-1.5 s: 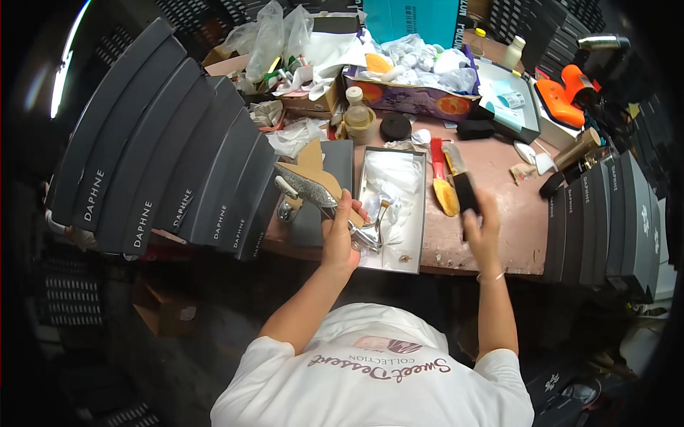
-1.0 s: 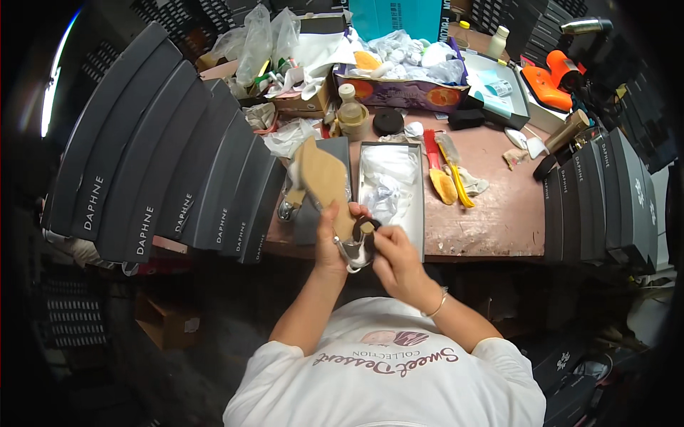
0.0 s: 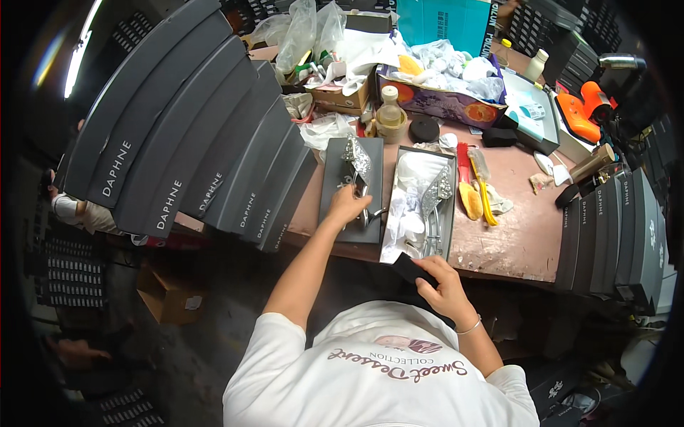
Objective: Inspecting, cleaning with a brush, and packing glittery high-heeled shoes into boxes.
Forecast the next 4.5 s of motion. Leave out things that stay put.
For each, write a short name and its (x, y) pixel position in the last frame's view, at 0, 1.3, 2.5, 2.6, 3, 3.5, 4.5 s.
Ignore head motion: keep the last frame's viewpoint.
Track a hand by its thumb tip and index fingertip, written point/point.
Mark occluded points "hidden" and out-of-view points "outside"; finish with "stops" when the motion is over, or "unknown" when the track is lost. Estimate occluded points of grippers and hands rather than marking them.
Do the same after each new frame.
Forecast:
silver glittery high-heeled shoe: (358, 176) (353, 190) (426, 213) (426, 215) (427, 219) (409, 217) (406, 220)
black sponge pad: (413, 271) (366, 244) (522, 222) stops
left hand: (365, 197)/(356, 191) (358, 206)/(366, 203) (386, 240)/(397, 230) (394, 257)/(401, 246) (397, 272)/(403, 264) (380, 254)/(383, 251) (383, 248)/(387, 249)
right hand: (419, 281)/(415, 263) (380, 270)/(370, 252) (430, 230)/(432, 207) (430, 232)/(431, 211) (424, 236)/(430, 215) (392, 258)/(389, 234) (391, 252)/(391, 241)

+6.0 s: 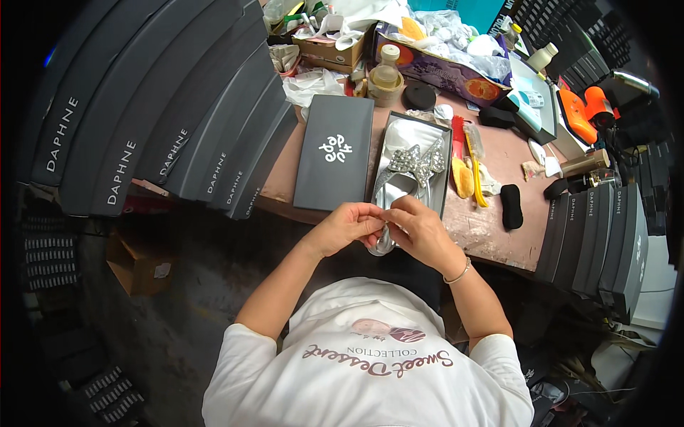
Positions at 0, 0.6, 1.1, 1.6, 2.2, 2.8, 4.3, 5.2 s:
left hand: (383, 219)/(388, 221) (380, 226)/(382, 219) (379, 222)/(384, 213) (379, 219)/(384, 207) (379, 220)/(383, 208) (374, 223)/(382, 200) (369, 206)/(367, 203) (377, 213)/(377, 203)
right hand: (392, 223)/(387, 211) (397, 205)/(396, 195) (400, 195)/(400, 191) (395, 201)/(396, 194) (395, 205)/(394, 196) (384, 217)/(378, 205) (374, 214)/(373, 208) (383, 207)/(379, 204)

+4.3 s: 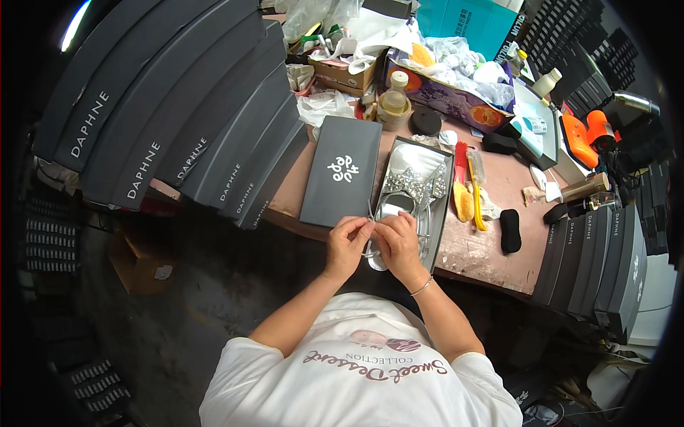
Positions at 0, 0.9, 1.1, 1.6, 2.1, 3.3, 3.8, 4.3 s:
silver glittery high-heeled shoe: (432, 203) (432, 203) (432, 203) (432, 203) (432, 203) (432, 203) (427, 208) (411, 211)
silver glittery high-heeled shoe: (395, 209) (394, 209) (396, 211) (395, 210) (396, 208) (391, 184) (337, 167) (337, 167)
left hand: (371, 225)/(369, 222) (378, 232)/(378, 222) (381, 236)/(381, 227) (378, 234)/(380, 227) (377, 234)/(376, 228) (356, 219)/(355, 202) (332, 192)/(331, 177) (392, 228)/(390, 208)
right hand: (375, 233)/(374, 227) (384, 226)/(380, 223) (387, 236)/(388, 235) (381, 236)/(386, 240) (381, 225)/(379, 221) (372, 258)/(381, 222) (419, 227)/(421, 207) (431, 231)/(421, 203)

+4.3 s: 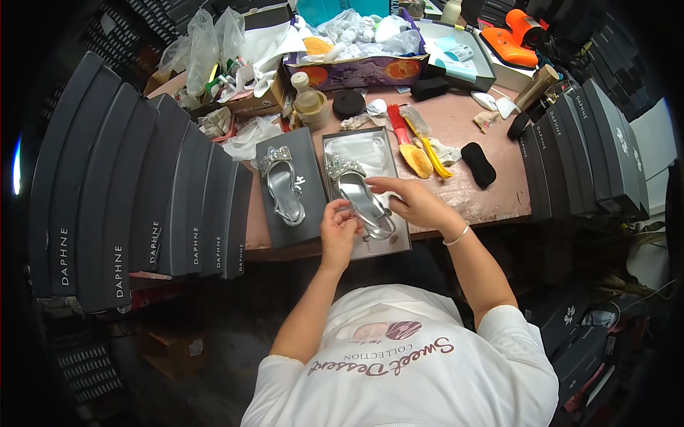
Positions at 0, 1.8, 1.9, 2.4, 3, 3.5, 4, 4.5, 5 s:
silver glittery high-heeled shoe: (359, 196) (359, 215) (360, 215) (360, 216) (351, 216) stops
left hand: (356, 218)/(346, 201) (333, 249)/(334, 250) (333, 249)/(334, 250) (340, 251)/(340, 251) (348, 247)/(357, 244) (349, 243)/(358, 243) (356, 250)/(356, 242) stops
right hand: (390, 204)/(368, 184) (348, 251)/(345, 240) (348, 251)/(345, 240) (346, 255)/(344, 245) (355, 252)/(353, 243) (360, 246)/(353, 239) (365, 227)/(360, 230) (363, 231)/(360, 234) (364, 234)/(360, 236)

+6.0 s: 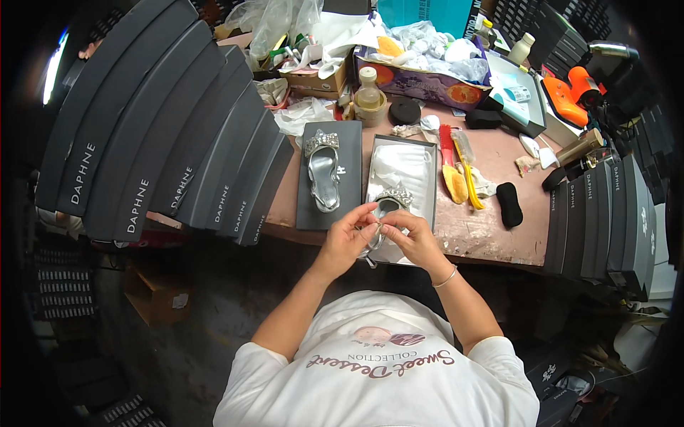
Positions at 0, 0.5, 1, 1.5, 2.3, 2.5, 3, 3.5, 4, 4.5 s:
silver glittery high-heeled shoe: (387, 216) (391, 218) (396, 215) (395, 217) (394, 218) (394, 215) (398, 215) (391, 232) (410, 252) (400, 213)
left hand: (374, 226)/(376, 208) (381, 233)/(374, 220) (390, 241)/(387, 231) (391, 243)/(391, 233) (387, 244)/(387, 236) (383, 242)/(383, 235) (381, 247)/(384, 239) (325, 206)/(315, 186) (369, 220)/(371, 200) (371, 237)/(375, 219)
right hand: (383, 229)/(382, 225) (385, 236)/(382, 227) (392, 238)/(391, 230) (400, 231)/(398, 226) (397, 237)/(398, 241) (393, 234)/(391, 228) (385, 232)/(383, 234) (394, 239)/(396, 228) (423, 235)/(419, 237) (413, 244)/(401, 250)

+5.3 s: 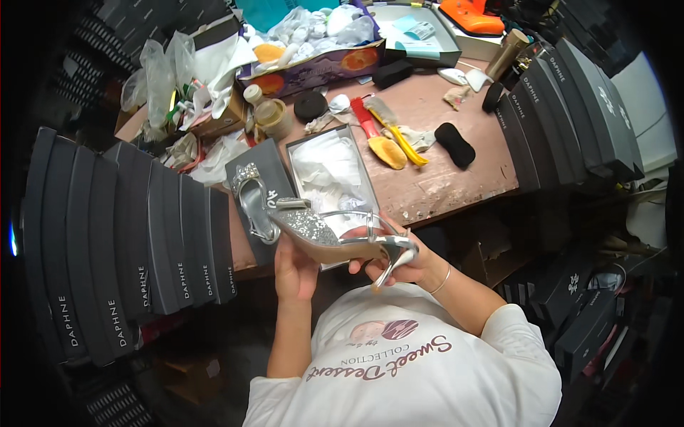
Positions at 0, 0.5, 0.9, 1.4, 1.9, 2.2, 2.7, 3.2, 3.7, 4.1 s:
silver glittery high-heeled shoe: (337, 237) (323, 256) (316, 238) (330, 240) (482, 153) (487, 153) (490, 170) stops
translucent white plastic bag: (342, 197) (342, 197) (342, 197) (342, 197) (342, 197) (342, 197) (302, 186) (336, 217) (334, 219) (349, 232)
left hand: (282, 236)/(296, 218) (275, 269)/(270, 247) (286, 224)/(302, 204) (319, 207)/(353, 206) (267, 213)/(250, 195) (277, 236)/(271, 225) (315, 234)/(272, 208) (298, 256)/(311, 240) (270, 269)/(246, 247) (317, 245)/(317, 239)
right hand: (386, 210)/(345, 240) (403, 212)/(351, 240) (361, 306)/(352, 244) (355, 309)/(348, 260) (491, 188)/(488, 168) (484, 157)/(489, 143) (317, 178)/(318, 154) (388, 150)/(383, 134) (378, 158)/(373, 143) (423, 171)/(418, 150)

